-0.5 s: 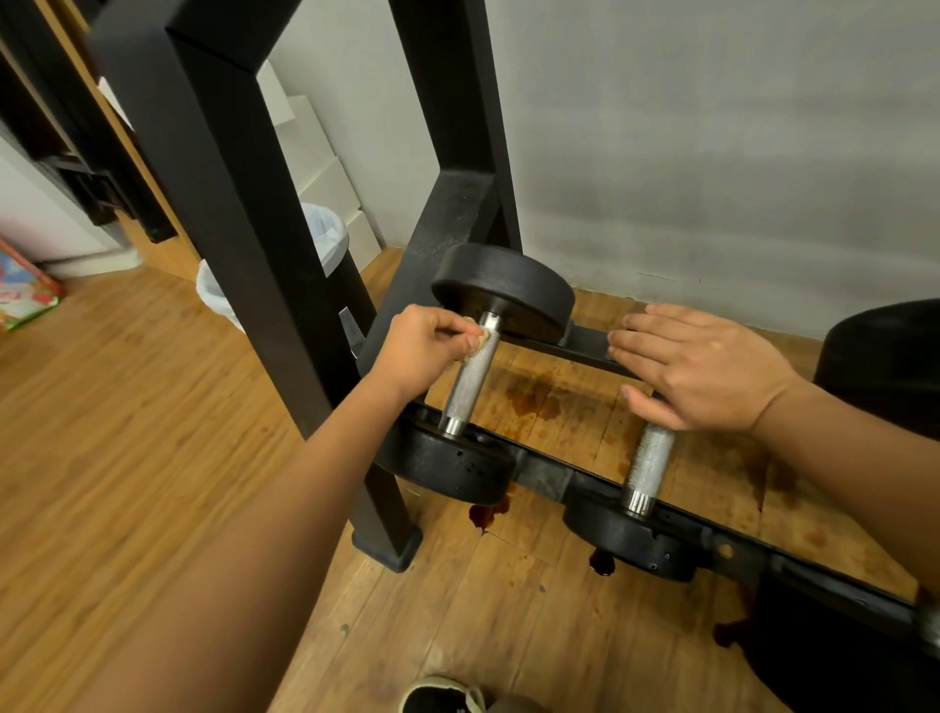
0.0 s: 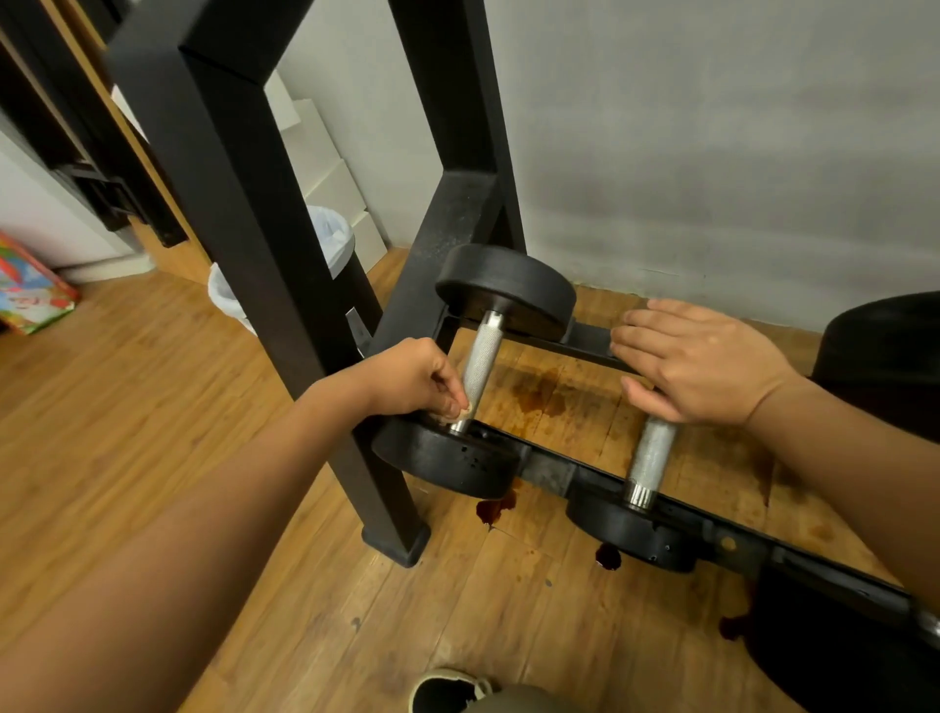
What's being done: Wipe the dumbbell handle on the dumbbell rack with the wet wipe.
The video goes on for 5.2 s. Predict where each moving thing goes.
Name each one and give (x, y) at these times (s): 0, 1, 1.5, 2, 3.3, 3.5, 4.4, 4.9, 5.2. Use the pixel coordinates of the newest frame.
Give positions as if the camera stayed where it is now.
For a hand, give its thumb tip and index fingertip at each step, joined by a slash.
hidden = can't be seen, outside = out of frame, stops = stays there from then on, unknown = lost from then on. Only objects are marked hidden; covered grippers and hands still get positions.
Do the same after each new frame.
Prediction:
small crumpled wet wipe: (463, 413) (507, 330) (496, 339) hidden hidden hidden hidden hidden (474, 436)
left hand: (456, 407)/(467, 402) (433, 371)/(496, 337) (440, 369)/(492, 367) (424, 391)/(476, 412) (459, 395)/(508, 395) (487, 397)/(514, 372) (433, 401)/(489, 424) (412, 412)/(465, 393) (452, 448)/(496, 396)
right hand: (619, 372)/(619, 331) (620, 374)/(619, 333) (622, 373)/(619, 333) (621, 372)/(619, 334) (623, 373)/(619, 334) (621, 372)/(619, 334) (623, 374)/(620, 336) (629, 423)/(601, 378) (676, 635)/(641, 528)

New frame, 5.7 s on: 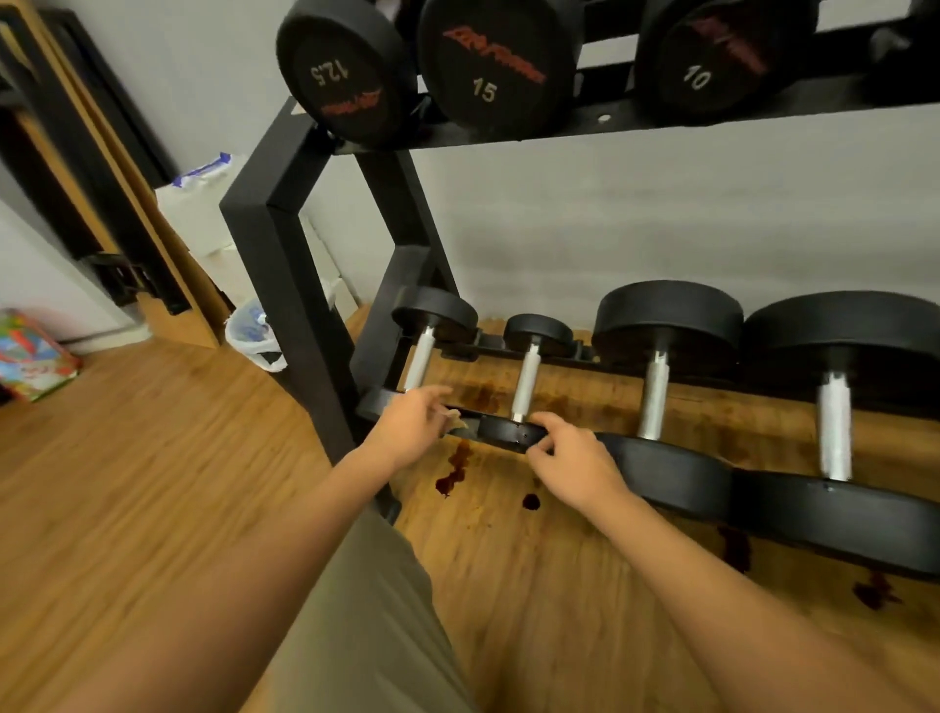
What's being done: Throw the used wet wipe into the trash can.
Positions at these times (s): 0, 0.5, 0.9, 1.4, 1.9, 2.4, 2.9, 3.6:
small crumpled wet wipe: (455, 422) (407, 445) (161, 421) outside outside outside outside (55, 142)
left hand: (444, 414)/(451, 389) (402, 441)/(405, 439) (133, 414)/(155, 418) outside outside outside outside (47, 140)/(65, 143)
right hand: (533, 444)/(528, 410) (494, 415)/(505, 416) (444, 301)/(460, 311) (208, 217)/(271, 243) outside/(65, 201) (34, 147)/(71, 164) (83, 88)/(107, 102) (100, 86)/(126, 98)

